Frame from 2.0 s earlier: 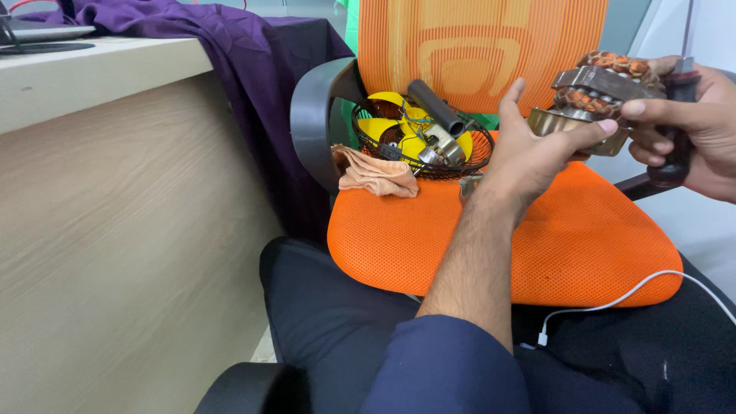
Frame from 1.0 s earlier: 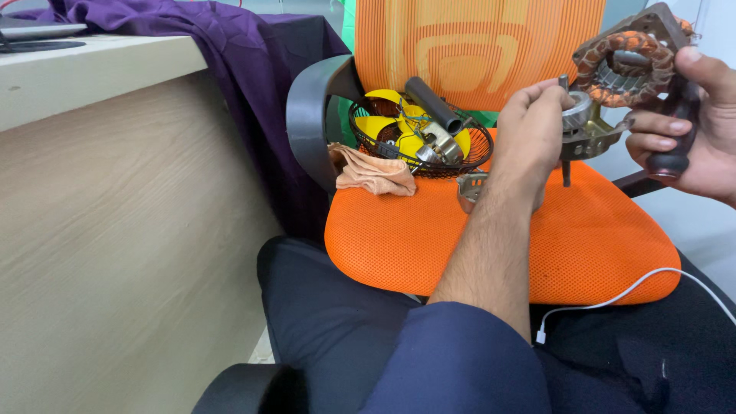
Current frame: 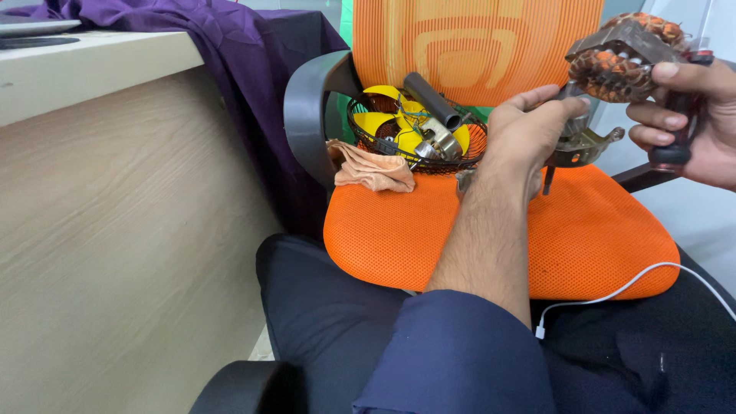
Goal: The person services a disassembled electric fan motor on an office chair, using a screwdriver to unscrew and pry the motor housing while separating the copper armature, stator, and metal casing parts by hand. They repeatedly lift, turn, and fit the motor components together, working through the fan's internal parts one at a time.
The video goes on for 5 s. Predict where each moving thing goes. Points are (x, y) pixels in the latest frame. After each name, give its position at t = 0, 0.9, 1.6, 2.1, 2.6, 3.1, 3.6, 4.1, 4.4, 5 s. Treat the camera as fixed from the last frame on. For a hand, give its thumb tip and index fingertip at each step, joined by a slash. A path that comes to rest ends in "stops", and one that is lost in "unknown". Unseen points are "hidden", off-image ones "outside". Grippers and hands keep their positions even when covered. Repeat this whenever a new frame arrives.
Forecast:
screwdriver with black and red handle: (683, 106) (684, 95) (693, 93) (704, 81) (709, 81) (707, 103) (715, 117) (718, 68) (715, 68) (680, 104)
stator with copper windings: (624, 58) (613, 78) (618, 76) (625, 76) (633, 63) (646, 51) (645, 64) (631, 88) (629, 92) (610, 88)
metal motor housing with rotor and shaft: (575, 138) (604, 133) (615, 125) (613, 127) (604, 123) (600, 121) (601, 123) (604, 131) (603, 133) (594, 131)
left hand: (585, 103)/(558, 92) (634, 125)/(591, 95) (650, 116)/(605, 101) (643, 135)/(619, 101) (634, 140)/(572, 81) (632, 143)/(595, 104) (629, 142)/(575, 91) (632, 146)/(564, 78) (636, 147)/(560, 84) (619, 129)/(545, 92)
right hand: (662, 70)/(639, 69) (648, 98)/(634, 81) (659, 91)/(648, 82) (666, 91)/(653, 72) (677, 79)/(640, 82) (684, 66)/(654, 73) (667, 86)/(660, 77) (655, 112)/(651, 68) (667, 118)/(664, 74) (674, 75)/(635, 82)

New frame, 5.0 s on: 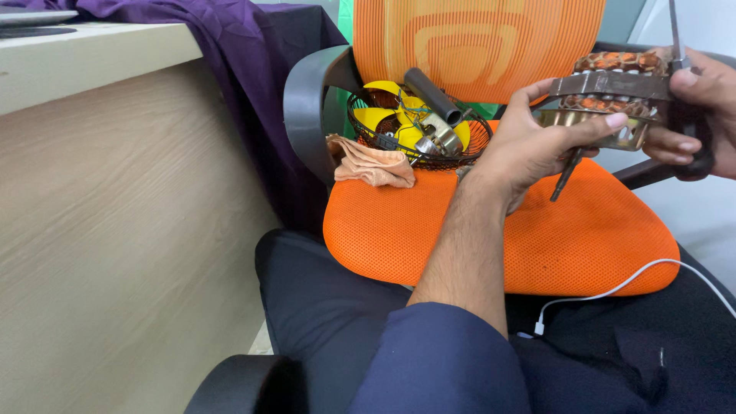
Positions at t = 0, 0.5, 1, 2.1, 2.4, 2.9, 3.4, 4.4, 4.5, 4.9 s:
screwdriver with black and red handle: (683, 101) (683, 102) (691, 92) (702, 85) (676, 104) (633, 174) (640, 163) (633, 162) (634, 159) (633, 151)
stator with copper windings: (613, 84) (615, 81) (616, 73) (626, 91) (619, 95) (601, 114) (601, 144) (579, 132) (581, 132) (573, 139)
metal motor housing with rotor and shaft: (596, 128) (597, 127) (593, 120) (588, 123) (577, 126) (557, 128) (565, 158) (573, 170) stops
left hand: (622, 126)/(547, 88) (621, 120)/(552, 90) (615, 112)/(547, 82) (636, 140)/(553, 64) (625, 145)/(541, 70) (596, 158)/(562, 114) (603, 103)/(570, 130) (617, 153)/(557, 125) (620, 156)/(561, 124) (600, 165)/(542, 125)
right hand: (678, 72)/(638, 79) (675, 84)/(635, 78) (678, 77)/(648, 69) (666, 118)/(651, 75) (695, 49)/(629, 87) (639, 89)/(597, 119) (622, 103)/(607, 129) (617, 123)/(586, 120) (614, 121)/(586, 123) (603, 156)/(587, 132)

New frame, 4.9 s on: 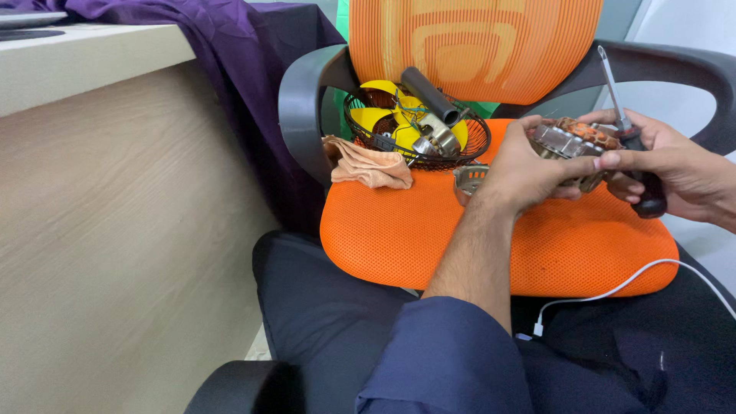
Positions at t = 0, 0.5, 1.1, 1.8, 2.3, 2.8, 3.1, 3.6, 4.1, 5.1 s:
screwdriver with black and red handle: (634, 149) (640, 143) (629, 151) (632, 182) (634, 165) (628, 167) (613, 178) (597, 194) (595, 201) (590, 203)
stator with copper windings: (573, 138) (583, 140) (573, 145) (574, 126) (581, 136) (572, 144) (555, 154) (538, 174) (557, 174) hidden
metal motor housing with rotor and shaft: (572, 173) (565, 156) (558, 163) (571, 162) (573, 168) (563, 173) (544, 182) (531, 201) (558, 198) hidden
perforated metal motor end cover: (471, 182) (471, 182) (471, 182) (471, 182) (471, 182) (488, 188) (492, 180) (470, 179) (532, 189) (535, 189)
left hand: (600, 165)/(541, 124) (596, 176)/(541, 112) (596, 183)/(531, 113) (596, 157)/(542, 102) (566, 166)/(524, 98) (514, 216)/(461, 144) (519, 201)/(463, 113) (508, 192)/(449, 147) (550, 196)/(500, 125) (559, 185)/(480, 151)
right hand: (603, 155)/(587, 131) (603, 135)/(597, 135) (588, 150)/(586, 142) (620, 108)/(588, 140) (610, 123)/(604, 134) (600, 133)/(601, 140) (579, 146)/(578, 149) (561, 169)/(572, 162) (565, 171)/(573, 166) (557, 177)/(564, 157)

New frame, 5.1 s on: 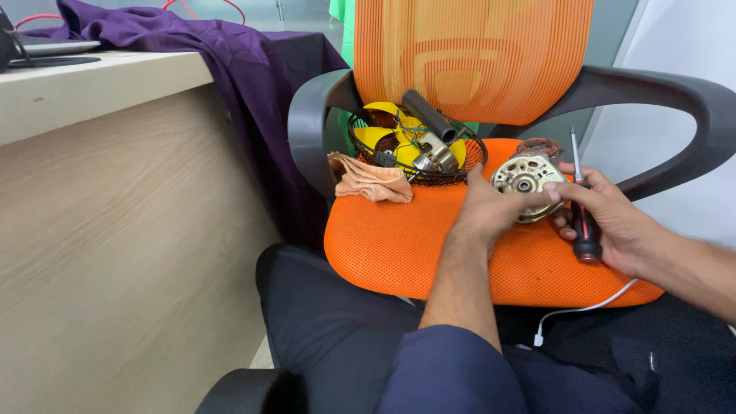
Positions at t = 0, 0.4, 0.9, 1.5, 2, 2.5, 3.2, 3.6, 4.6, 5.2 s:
perforated metal motor end cover: (526, 186) (538, 180) (532, 189) (543, 198) (544, 199) (545, 201) (540, 199) stops
left hand: (552, 193)/(477, 163) (534, 181)/(487, 157) (530, 188)/(488, 150) (547, 195)/(505, 163) (554, 206)/(517, 159) (551, 209)/(516, 161) (547, 204)/(508, 163) (541, 197)/(508, 165) (535, 188)/(489, 159) (541, 195)/(497, 164)
right hand: (550, 186)/(557, 169) (566, 183)/(554, 176) (552, 180)/(536, 189) (572, 171)/(555, 185) (575, 178)/(563, 189) (576, 182)/(562, 191) (575, 172)/(561, 190) (572, 180)/(554, 192) stops

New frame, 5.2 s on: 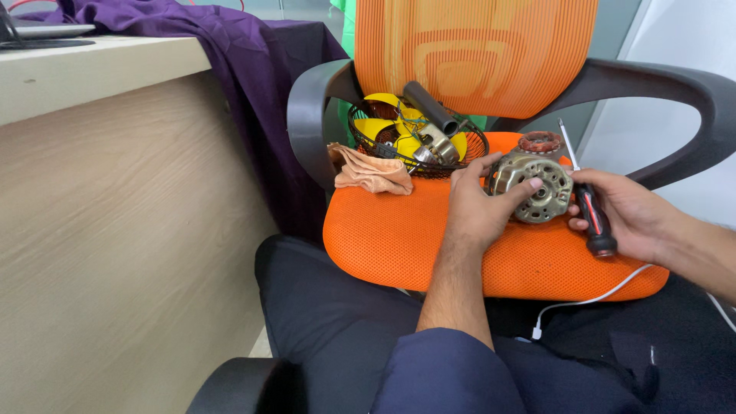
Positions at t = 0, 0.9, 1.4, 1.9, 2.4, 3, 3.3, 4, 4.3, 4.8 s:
left hand: (542, 185)/(498, 155) (541, 168)/(493, 151) (533, 172)/(494, 142) (542, 224)/(493, 145) (540, 219)/(496, 154) (540, 222)/(494, 148) (543, 222)/(498, 149) (542, 226)/(502, 154) stops
right hand: (571, 171)/(560, 185) (563, 185)/(550, 173) (556, 180)/(544, 172) (556, 175)/(547, 178) (561, 166)/(548, 175) (562, 163)/(550, 176) (565, 160)/(550, 175) (564, 160)/(559, 172) (561, 171)/(547, 154) (557, 172)/(546, 157)

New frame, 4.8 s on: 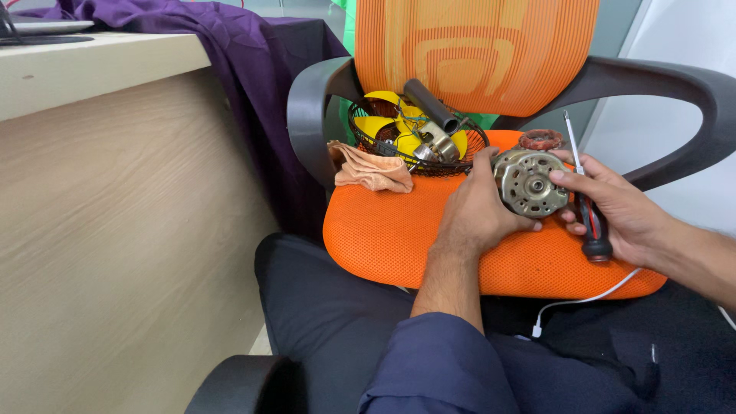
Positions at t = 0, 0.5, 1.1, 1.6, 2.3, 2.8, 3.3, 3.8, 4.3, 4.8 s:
screwdriver with black and red handle: (587, 202) (587, 202) (583, 200) (586, 202) (591, 202) (592, 202) (590, 203) (589, 205) (587, 204) (576, 182)
perforated metal motor end cover: (536, 185) (536, 186) (536, 186) (534, 185) (535, 183) (533, 183) (532, 184) (532, 185) (532, 183) (526, 171)
left hand: (540, 233)/(490, 148) (540, 235)/(509, 149) (547, 237)/(514, 142) (548, 230)/(518, 150) (547, 231)/(520, 148) (543, 230)/(522, 146) (545, 232)/(517, 145) (535, 232)/(509, 148) (531, 229)/(507, 150) (544, 158)/(489, 119)
right hand: (557, 174)/(545, 158) (558, 174)/(545, 160) (562, 168)/(548, 160) (559, 171)/(544, 164) (562, 174)/(560, 171) (563, 174)/(548, 165) (563, 175)/(546, 161) (559, 179)/(543, 159) (560, 178)/(554, 165) (545, 164)/(541, 153)

